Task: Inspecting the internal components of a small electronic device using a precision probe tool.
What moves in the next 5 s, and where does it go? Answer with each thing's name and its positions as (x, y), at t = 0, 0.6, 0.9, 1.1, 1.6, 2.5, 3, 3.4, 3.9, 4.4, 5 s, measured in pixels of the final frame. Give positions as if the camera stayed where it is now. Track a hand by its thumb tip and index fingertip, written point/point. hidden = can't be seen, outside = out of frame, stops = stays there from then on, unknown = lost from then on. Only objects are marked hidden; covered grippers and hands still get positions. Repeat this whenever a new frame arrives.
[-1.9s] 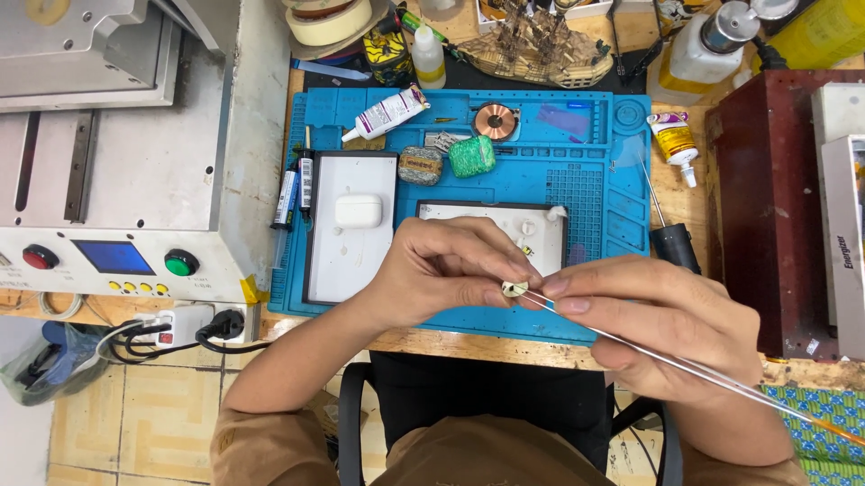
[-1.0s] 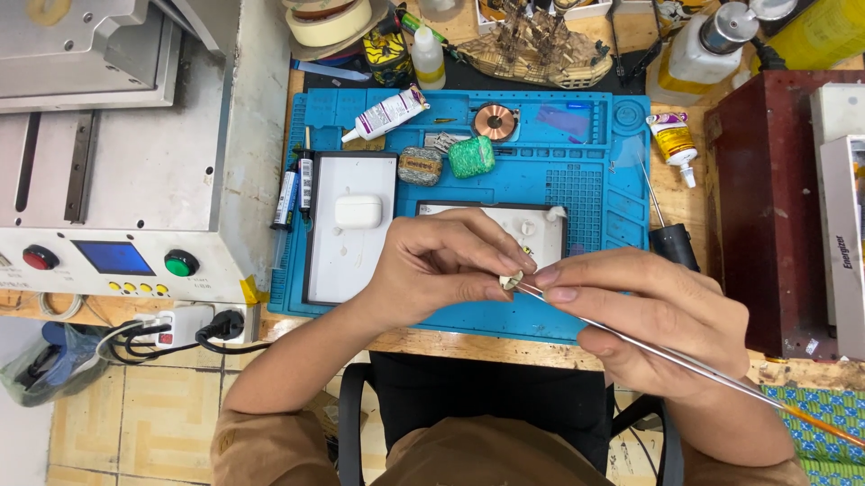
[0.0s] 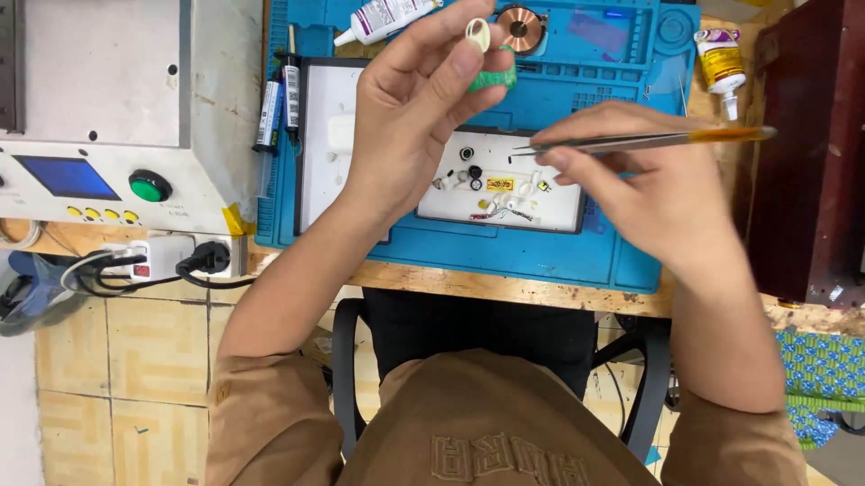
small white earbud shell: (477, 34) outside (433, 1) (441, 5) (449, 12) (537, 152) (544, 170) stops
metal tweezers with orange taped end: (643, 140) (507, 156) (506, 152) (508, 149) (510, 144) (809, 155) (745, 190) (730, 211) (727, 266) (719, 272) (723, 265)
left hand: (467, 64)/(480, 13) (404, 33)/outside (427, 38)/outside (438, 37)/outside (446, 45)/outside (526, 171)/(552, 131) (529, 183)/(559, 153) (525, 183)/(558, 150) (524, 187)/(555, 156) (523, 181)/(559, 154) (524, 180)/(563, 149)
right hand: (546, 150)/(541, 145) (467, 178)/(453, 167) (464, 177)/(452, 165) (463, 172)/(455, 165) (464, 165)/(461, 165) (693, 150)/(649, 149) (678, 184)/(632, 177) (646, 213)/(622, 184) (605, 252)/(598, 208) (618, 267)/(594, 211) (607, 241)/(606, 203)

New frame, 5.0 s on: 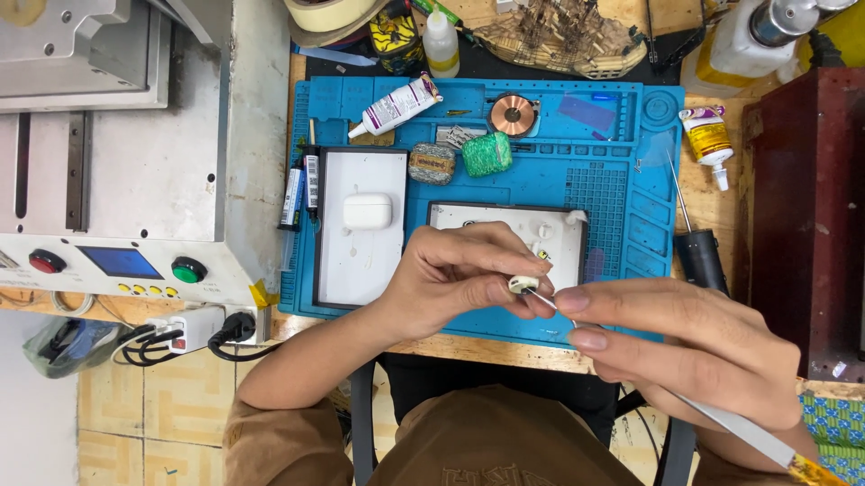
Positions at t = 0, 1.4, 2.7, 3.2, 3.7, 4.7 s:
metal tweezers with orange taped end: (683, 397) (709, 383) (691, 411) (687, 413) (679, 420) (693, 413)
left hand: (507, 296)/(542, 267) (510, 297)/(540, 272) (516, 306)/(531, 283) stops
right hand: (583, 358)/(575, 331) (631, 379)/(610, 333) (583, 389)/(575, 339) (584, 382)/(578, 346) (589, 383)/(577, 350) (595, 383)/(585, 339)

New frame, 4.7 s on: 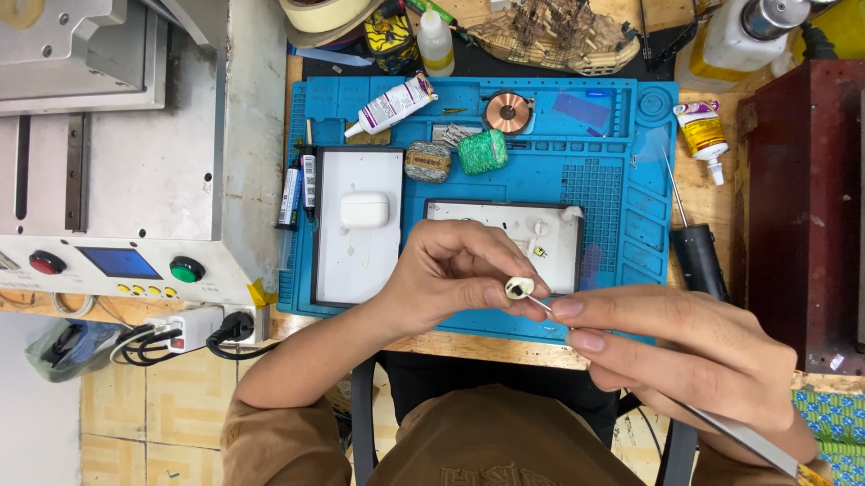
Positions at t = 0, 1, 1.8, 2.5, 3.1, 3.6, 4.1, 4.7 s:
small white earbud shell: (519, 288) (522, 288) (519, 261) (522, 264) (522, 271) stops
metal tweezers with orange taped end: (683, 402) (688, 398) (664, 394) (665, 402) (676, 405) (691, 408) stops
left hand: (505, 298)/(524, 275) (510, 301)/(525, 274) (510, 281)/(510, 254) (509, 282)/(510, 257) (513, 289)/(509, 264) stops
right hand: (586, 375)/(576, 331) (596, 371)/(585, 331) (563, 331)/(569, 307) (562, 338)/(566, 313) (567, 348)/(570, 318) (577, 352)/(578, 323) (581, 351)/(581, 326) (564, 351)/(575, 317)

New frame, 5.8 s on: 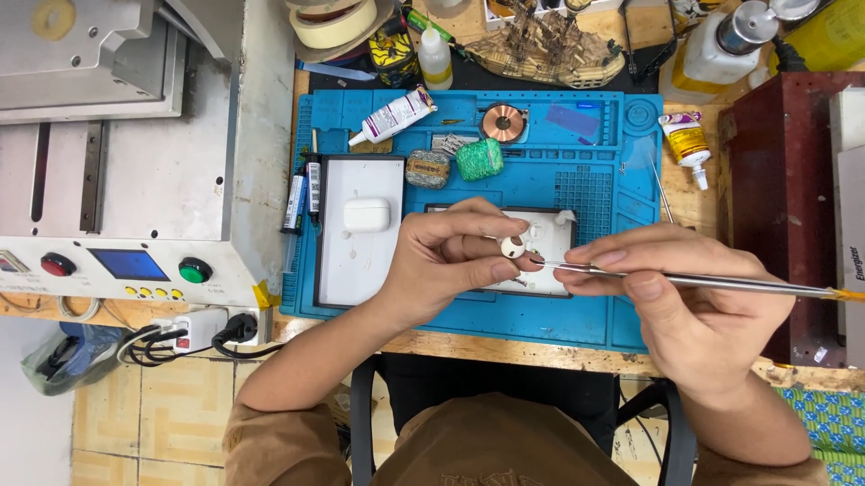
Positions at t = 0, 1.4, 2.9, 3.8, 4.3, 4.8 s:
small white earbud shell: (512, 247) (522, 273) stops
metal tweezers with orange taped end: (703, 281) (693, 242) (653, 228) (639, 235) (641, 235) (650, 240)
left hand: (511, 276)/(520, 230) (520, 294)/(513, 259) (516, 299)/(510, 261) stops
right hand: (629, 274)/(603, 258) (637, 248)/(604, 247) (618, 235)/(585, 249) (623, 240)/(587, 256) stops

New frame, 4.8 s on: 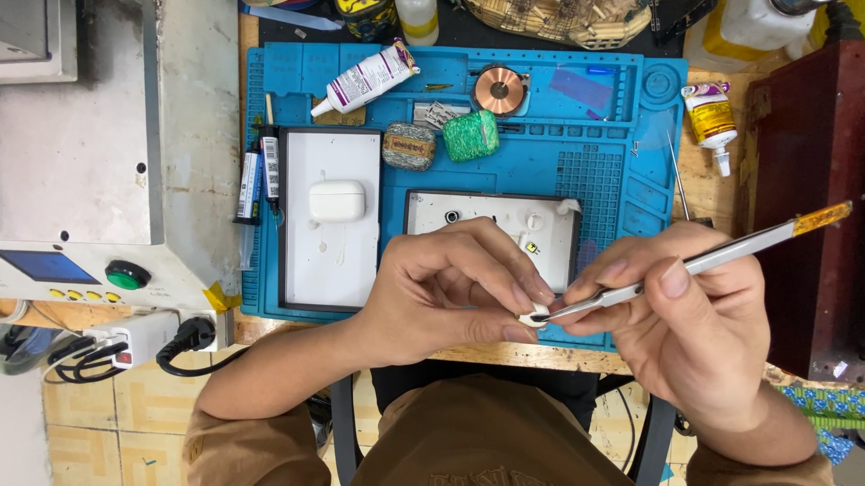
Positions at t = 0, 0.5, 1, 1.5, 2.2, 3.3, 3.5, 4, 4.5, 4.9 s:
small white earbud shell: (534, 316) (534, 316) (533, 315) (531, 303) (525, 297) (513, 244) (505, 234) (492, 218) (509, 214) (513, 214)
metal tweezers with orange taped end: (696, 265) (696, 267) (703, 266) (711, 267) (711, 262) (735, 211) (639, 165) (624, 164) (633, 142) (634, 149)
left hand: (525, 344)/(518, 302) (525, 341)/(520, 302) (523, 342)/(517, 301) (523, 329)/(511, 298) (515, 307)/(516, 278) (504, 251)/(496, 232) (496, 242)/(492, 216) (485, 230)/(476, 194) (503, 223)/(482, 192) (508, 223)/(486, 200)
right hand: (661, 269)/(611, 275) (657, 274)/(608, 279) (657, 275)/(610, 278) (664, 272)/(616, 271) (653, 265)/(613, 267) (667, 238)/(640, 264) (528, 239)/(611, 267) (505, 210)/(594, 249) (521, 216)/(600, 240) (522, 219)/(603, 234)

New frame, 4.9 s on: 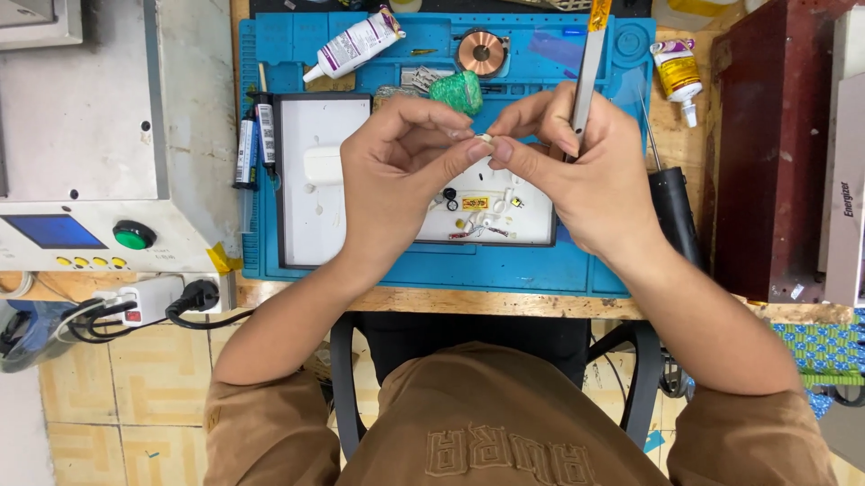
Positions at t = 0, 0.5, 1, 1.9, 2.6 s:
metal tweezers with orange taped end: (588, 72) (599, 73) (598, 74) (674, 63) (743, 40)
left hand: (482, 148)/(462, 127) (493, 162)/(472, 128) (490, 160)/(475, 127) (498, 188)/(505, 169) (524, 184)/(540, 157)
right hand: (496, 148)/(565, 153) (507, 148)/(573, 150) (506, 138)/(568, 152) (562, 111)/(630, 143) (577, 128)/(676, 168)

